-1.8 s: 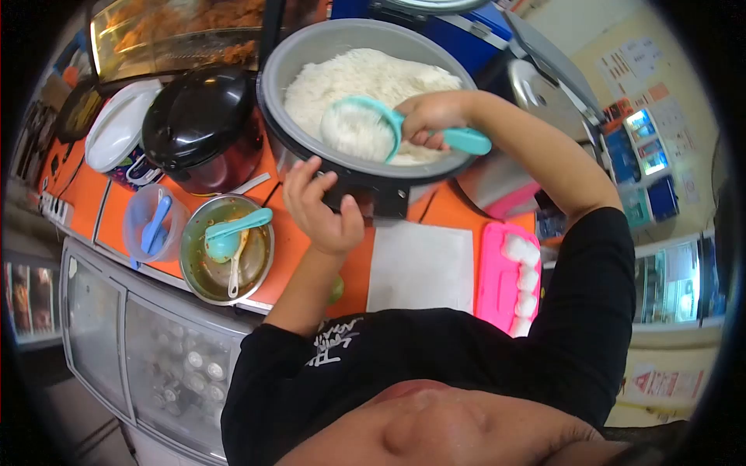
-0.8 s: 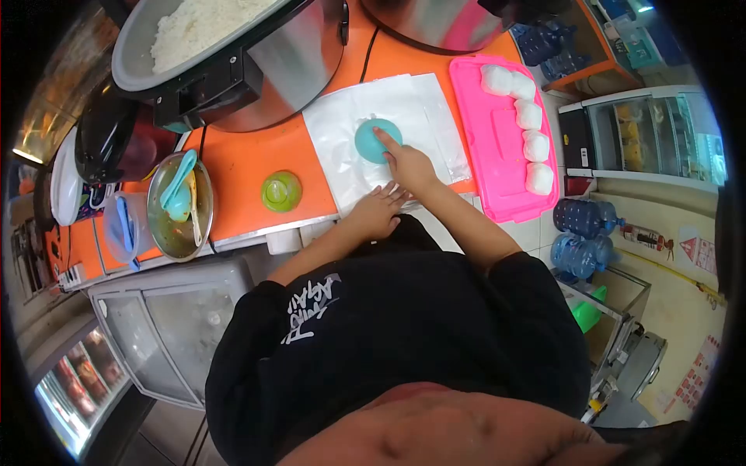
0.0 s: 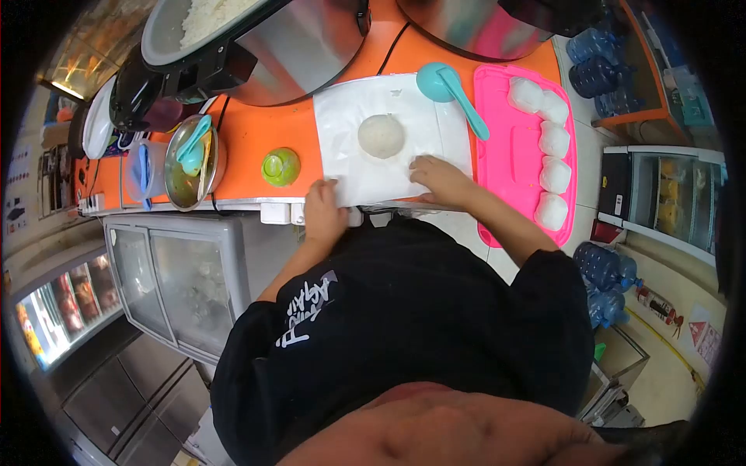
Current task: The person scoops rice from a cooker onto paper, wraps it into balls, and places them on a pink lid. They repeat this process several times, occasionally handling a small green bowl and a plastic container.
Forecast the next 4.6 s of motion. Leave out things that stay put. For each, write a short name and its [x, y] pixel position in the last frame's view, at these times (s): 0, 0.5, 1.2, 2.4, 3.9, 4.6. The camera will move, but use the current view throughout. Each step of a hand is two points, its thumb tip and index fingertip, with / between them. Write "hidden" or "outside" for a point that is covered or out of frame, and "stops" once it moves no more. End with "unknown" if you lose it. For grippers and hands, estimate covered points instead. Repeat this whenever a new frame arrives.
teal rice scoop: [448, 89] [448, 89] [446, 79] [449, 66] stops
white paper wrapper with rice portion: [381, 140] [384, 138] [388, 134] [383, 151] [395, 157] [519, 122]
left hand: [342, 203]/[339, 180] [344, 179]/[344, 173] [343, 109]/[330, 99] [351, 179]/[354, 166] [379, 156]/[376, 146] [386, 190]/[391, 170]
right hand: [421, 187]/[414, 173] [421, 174]/[421, 169] [451, 104]/[451, 83] [392, 162]/[378, 143] [406, 139]/[396, 134] [520, 116]/[541, 122]

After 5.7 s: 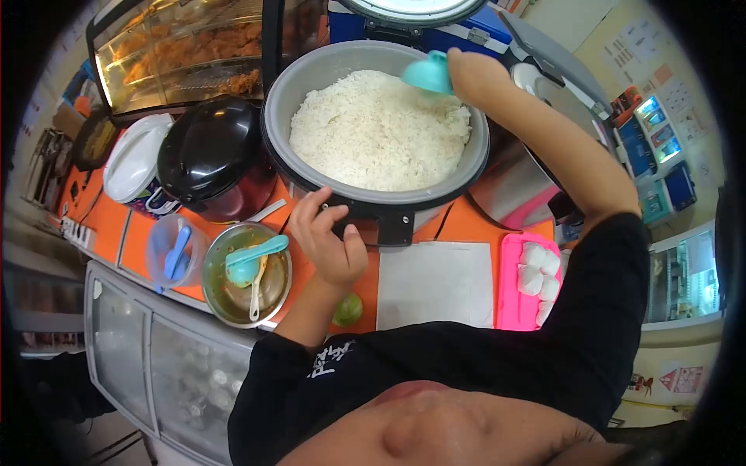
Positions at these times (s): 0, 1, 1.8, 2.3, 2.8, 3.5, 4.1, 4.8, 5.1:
teal rice scoop: [434, 73] [358, 110] [369, 158] [488, 263] [426, 290] [484, 237] stops
white paper wrapper with rice portion: [434, 285] [434, 285] [434, 285] [434, 285] [434, 285] [428, 301] [430, 302] [426, 293] [432, 295]
left hand: [347, 224]/[341, 204] [349, 227]/[348, 214] [350, 225]/[349, 214] [428, 346]/[435, 331] [436, 351]/[444, 333] [415, 344]/[415, 339] [398, 348]/[403, 340] [407, 284]/[402, 275] [417, 315]/[421, 308]
right hand: [461, 74]/[459, 61] [371, 108]/[374, 99] [385, 164]/[387, 162] [505, 277]/[486, 274] [439, 305]/[433, 289] [464, 325]/[461, 307] [461, 333]/[459, 325] [453, 279]/[454, 261] [452, 285]/[439, 275]

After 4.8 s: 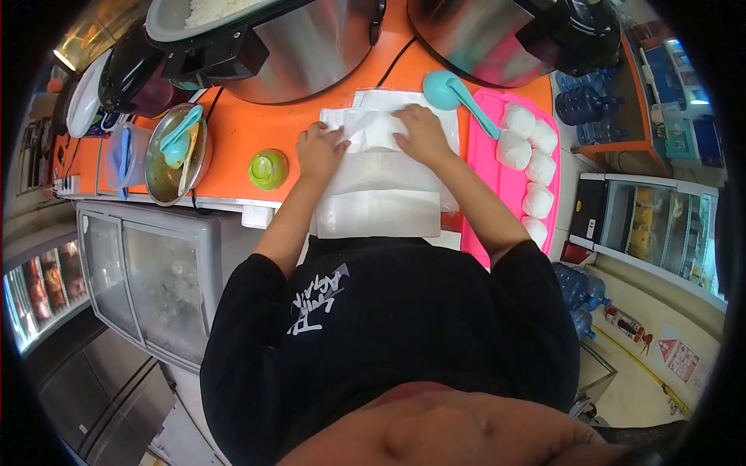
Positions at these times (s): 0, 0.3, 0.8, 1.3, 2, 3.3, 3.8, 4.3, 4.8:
teal rice scoop: [452, 93] [452, 93] [452, 93] [452, 93] [452, 93] [452, 93] [452, 93] [450, 94] [432, 89]
white paper wrapper with rice portion: [375, 154] [376, 153] [377, 167] [376, 167] [378, 155] [494, 195] [514, 181] [520, 188] [520, 188]
left hand: [342, 140]/[335, 130] [347, 174]/[351, 165] [315, 168]/[313, 140] [303, 138]/[305, 131] [352, 142]/[352, 134] [357, 224]/[363, 218] [295, 256]/[297, 254] [285, 250]/[285, 249] [248, 219]/[245, 214]
right hand: [400, 134]/[398, 111] [392, 138]/[378, 127] [380, 179]/[365, 162] [380, 176]/[363, 158] [412, 145]/[413, 140] [507, 182]/[505, 179] [509, 185]/[529, 174] [499, 145]/[509, 124] [451, 95]/[460, 71]

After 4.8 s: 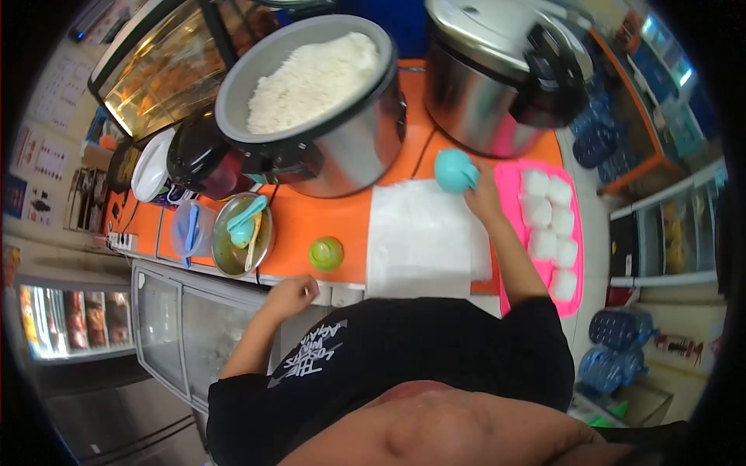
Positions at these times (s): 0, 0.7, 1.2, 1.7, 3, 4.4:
teal rice scoop: [457, 172] [347, 52] [311, 93] [302, 124] [423, 239] [470, 184]
left hand: [312, 293]/[309, 289] [263, 164]/[255, 147] [263, 164]/[258, 150] [264, 165]/[260, 153] [421, 300]/[435, 279] [384, 284]/[387, 280]
right hand: [471, 176]/[474, 153] [344, 50]/[342, 45] [307, 87]/[300, 84] [294, 114]/[299, 111] [433, 246]/[421, 227] [462, 283]/[461, 277]

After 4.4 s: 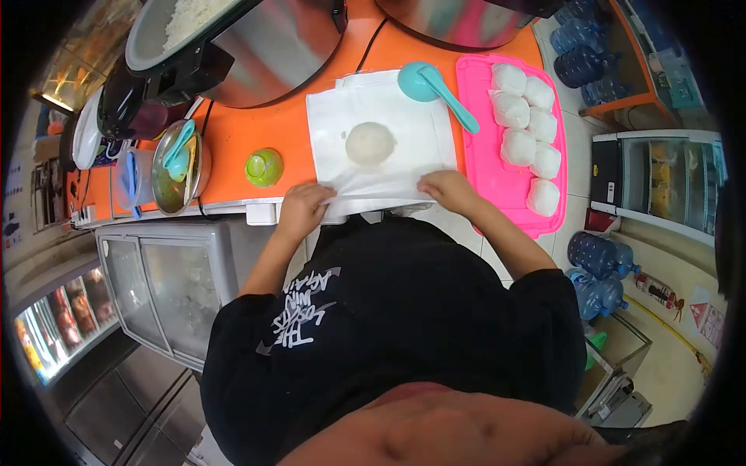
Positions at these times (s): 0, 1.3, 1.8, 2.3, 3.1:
left hand: [327, 193]/[331, 188] [337, 152]/[340, 139] unknown
right hand: [423, 187]/[421, 180] [382, 118]/[358, 109] [360, 111]/[341, 101] [366, 156]/[348, 136] [395, 136]/[393, 125]

